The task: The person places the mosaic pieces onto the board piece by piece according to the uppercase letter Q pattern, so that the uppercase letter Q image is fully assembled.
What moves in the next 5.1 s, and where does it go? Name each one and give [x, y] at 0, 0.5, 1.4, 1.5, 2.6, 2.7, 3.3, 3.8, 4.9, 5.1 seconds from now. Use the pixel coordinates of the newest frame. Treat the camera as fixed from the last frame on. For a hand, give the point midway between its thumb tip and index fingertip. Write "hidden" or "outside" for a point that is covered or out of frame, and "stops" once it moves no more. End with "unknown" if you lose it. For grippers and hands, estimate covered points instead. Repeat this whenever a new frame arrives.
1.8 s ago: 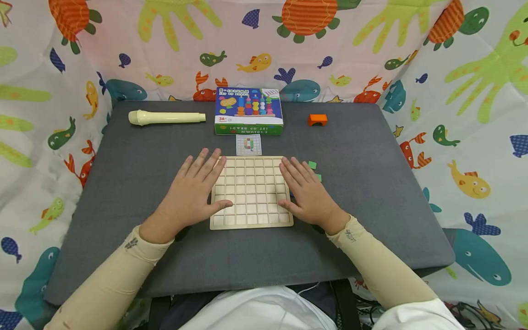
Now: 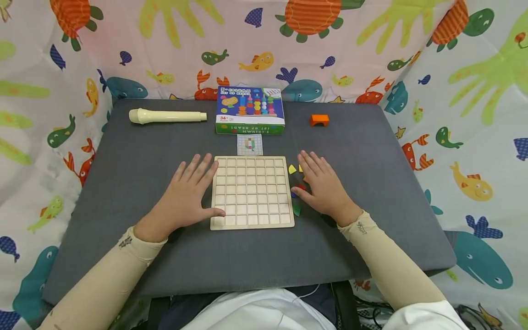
yellow quarter-circle tile: [292, 169] [292, 169] [291, 170] [292, 171] [242, 171] stops
red square tile: [302, 187] [302, 187] [302, 187] [302, 187] hidden hidden hidden [300, 189] [252, 169] [251, 169]
left hand: [224, 187] [218, 190] [218, 209] unknown
right hand: [297, 172] [293, 165] [291, 169] [291, 169] [241, 169] [240, 169] [269, 162] [299, 190] [252, 170] [250, 170]

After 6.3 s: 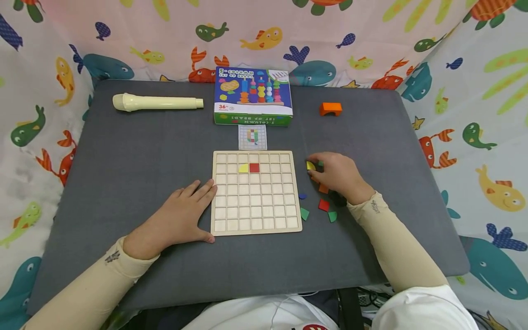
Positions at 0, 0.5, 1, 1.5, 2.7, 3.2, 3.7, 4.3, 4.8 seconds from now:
yellow quarter-circle tile: [310, 166] [281, 166] [263, 168] stops
orange square tile: [316, 178] [316, 178] [316, 178] [316, 178] [281, 175] [242, 178] stops
orange square tile: [323, 189] [323, 189] [323, 189] [323, 189] [323, 189] [323, 189] [324, 188] [324, 188] [286, 184]
right hand: [309, 167] [280, 167] [265, 172] [305, 158] [282, 178] [245, 181] [275, 180] [325, 191] [289, 188]

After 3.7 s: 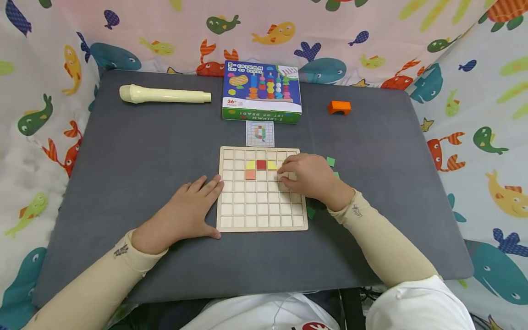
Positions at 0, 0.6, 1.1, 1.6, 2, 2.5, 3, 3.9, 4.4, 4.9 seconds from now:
orange square tile: [331, 188] [332, 187] [293, 183] [251, 186] stops
green square tile: [336, 174] [336, 174] [336, 174] [336, 174] [336, 174] [336, 174] [335, 176] [284, 174] [271, 174] [272, 175]
right hand: [282, 178] [332, 191] [297, 187] [257, 189] [262, 187] [335, 179] [339, 181] [287, 178] [275, 179] [289, 171]

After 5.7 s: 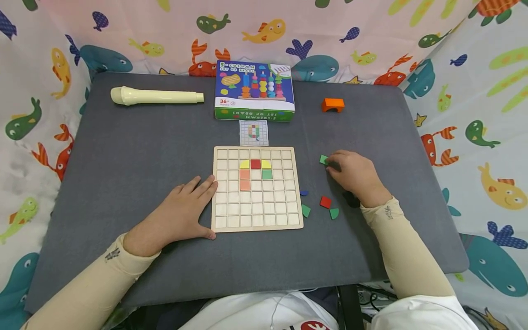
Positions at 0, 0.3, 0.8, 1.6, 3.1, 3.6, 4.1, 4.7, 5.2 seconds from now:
green square tile: [323, 159] [322, 162] [303, 172] [267, 184] stops
red square tile: [325, 202] [325, 202] [325, 202] hidden [319, 197] [278, 191] [257, 197] stops
right hand: [328, 165] [325, 164] [306, 173] [271, 189] [321, 198] [280, 192] [260, 197] [299, 178] [331, 208]

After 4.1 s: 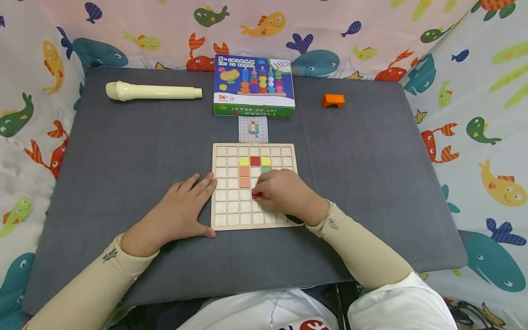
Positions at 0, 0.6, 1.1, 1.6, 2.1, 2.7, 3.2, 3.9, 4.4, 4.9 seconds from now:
green quarter-circle tile: hidden hidden [335, 208] [335, 211] [335, 210] [335, 210] [335, 213] [322, 206] [286, 195] [270, 193]
right hand: [260, 195] [299, 176] [331, 205] [335, 212] [335, 212] [335, 212] [338, 215] [324, 208] [288, 197] [270, 196]

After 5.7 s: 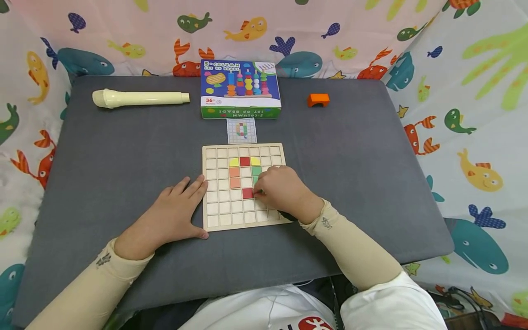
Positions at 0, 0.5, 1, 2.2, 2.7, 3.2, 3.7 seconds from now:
green quarter-circle tile: [296, 204] [296, 204] [296, 204] [235, 195] stops
small blue tile: [294, 187] [294, 187] [294, 187] [294, 187] [294, 188] [294, 188] [281, 198]
right hand: [258, 195] [298, 187] [298, 206] [241, 197] [269, 168] [296, 189] [285, 198]

